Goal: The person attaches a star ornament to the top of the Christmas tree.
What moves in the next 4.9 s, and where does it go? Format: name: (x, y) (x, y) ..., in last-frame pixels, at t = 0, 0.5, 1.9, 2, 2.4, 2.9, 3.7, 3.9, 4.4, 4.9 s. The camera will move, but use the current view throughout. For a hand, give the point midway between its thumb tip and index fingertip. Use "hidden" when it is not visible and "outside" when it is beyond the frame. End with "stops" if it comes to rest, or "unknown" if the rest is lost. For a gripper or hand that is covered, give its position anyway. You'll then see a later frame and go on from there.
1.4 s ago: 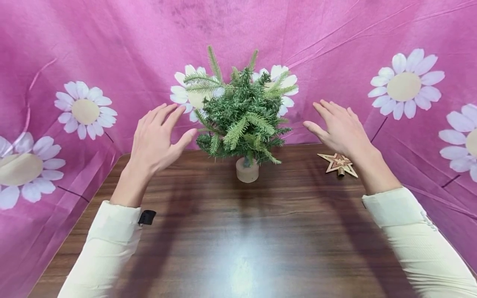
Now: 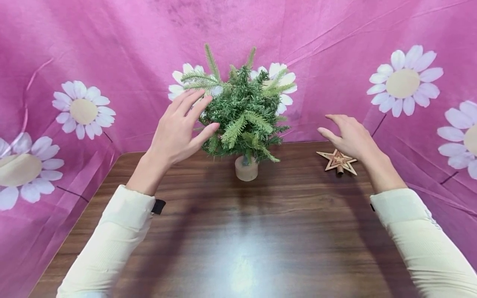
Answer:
gold star tree topper: (338, 161) (338, 161) (338, 161) (338, 161) (338, 161) (338, 161) (336, 160) (336, 161) (332, 149) (332, 138)
left hand: (217, 109) (227, 104) (240, 93) (241, 92) (244, 93) (247, 95) stops
right hand: (329, 121) (331, 127) (342, 134) (342, 135) (347, 141) (353, 153) (353, 164) (353, 164) (348, 155) (349, 143)

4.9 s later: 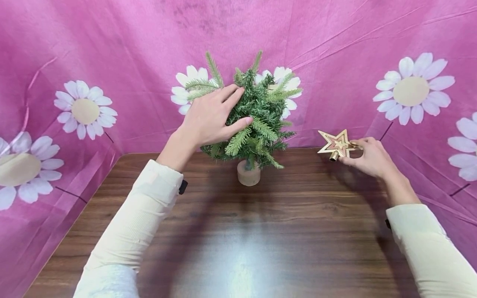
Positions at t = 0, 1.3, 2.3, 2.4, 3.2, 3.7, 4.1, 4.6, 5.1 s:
gold star tree topper: (338, 145) (333, 122) (331, 99) (332, 96) (331, 85) (326, 68) (322, 58) (315, 54) (310, 51)
right hand: (355, 150) (350, 132) (346, 110) (346, 107) (343, 95) (340, 78) (336, 67) (327, 64) (319, 62)

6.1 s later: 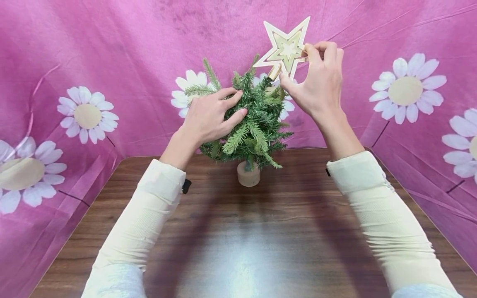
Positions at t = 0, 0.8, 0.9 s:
gold star tree topper: (288, 48) (271, 47) (270, 47)
right hand: (300, 58) (283, 57) (282, 55)

